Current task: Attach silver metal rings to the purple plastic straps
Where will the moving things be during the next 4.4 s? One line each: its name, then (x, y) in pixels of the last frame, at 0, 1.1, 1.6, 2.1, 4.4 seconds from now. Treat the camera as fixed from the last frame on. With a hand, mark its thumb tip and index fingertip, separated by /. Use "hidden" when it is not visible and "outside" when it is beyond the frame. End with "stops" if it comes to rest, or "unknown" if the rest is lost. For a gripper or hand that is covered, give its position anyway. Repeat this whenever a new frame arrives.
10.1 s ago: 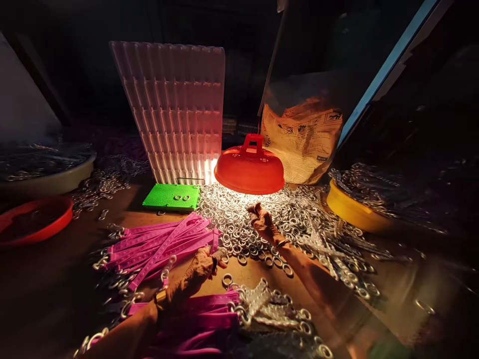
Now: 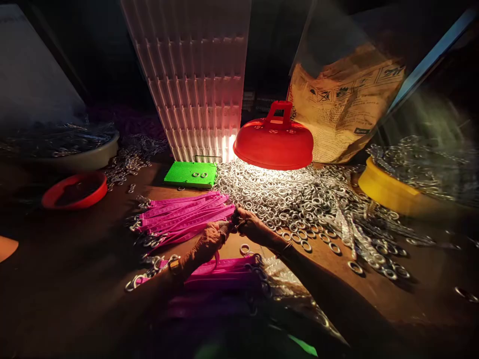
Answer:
purple plastic strap: (216, 256) (213, 262) (189, 265) (187, 262) (217, 254)
white translucent strap: (227, 226) hidden hidden hidden (273, 263)
silver metal ring: (235, 214) (241, 232) (245, 249) hidden hidden
left hand: (235, 225)/(228, 235) (243, 238)/(235, 249) (245, 264)/(241, 284) (243, 264)/(232, 278) (221, 218)/(226, 218)
right hand: (234, 220)/(234, 222) (238, 260)/(237, 247) (239, 283)/(240, 271) unknown

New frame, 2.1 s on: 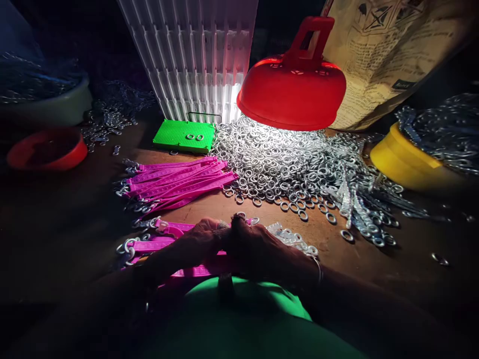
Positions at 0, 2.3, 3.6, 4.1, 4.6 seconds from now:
purple plastic strap: (175, 231) (210, 225) stops
purple plastic strap: hidden (174, 181) (187, 196) stops
white translucent strap: hidden (319, 190) (223, 194) (221, 193) (219, 192)
left hand: (239, 234)/(226, 246) (217, 185)/(222, 185) (230, 192)/(227, 199) unknown

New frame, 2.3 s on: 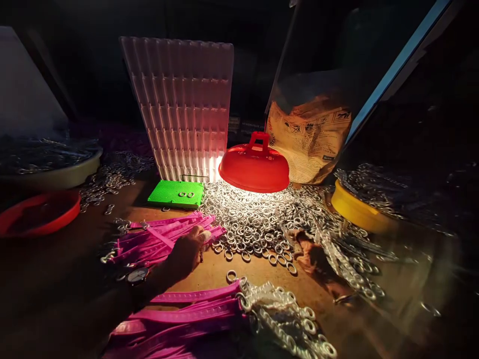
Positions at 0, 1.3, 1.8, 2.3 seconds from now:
purple plastic strap: (166, 240) (176, 256) stops
white translucent strap: (296, 242) (212, 252) (210, 251) (208, 249)
left hand: (206, 243)/(211, 242) (219, 249)/(216, 257) unknown
right hand: (296, 251)/(287, 241) (243, 209)/(237, 204) (236, 209)/(226, 203) (232, 211)/(229, 209)

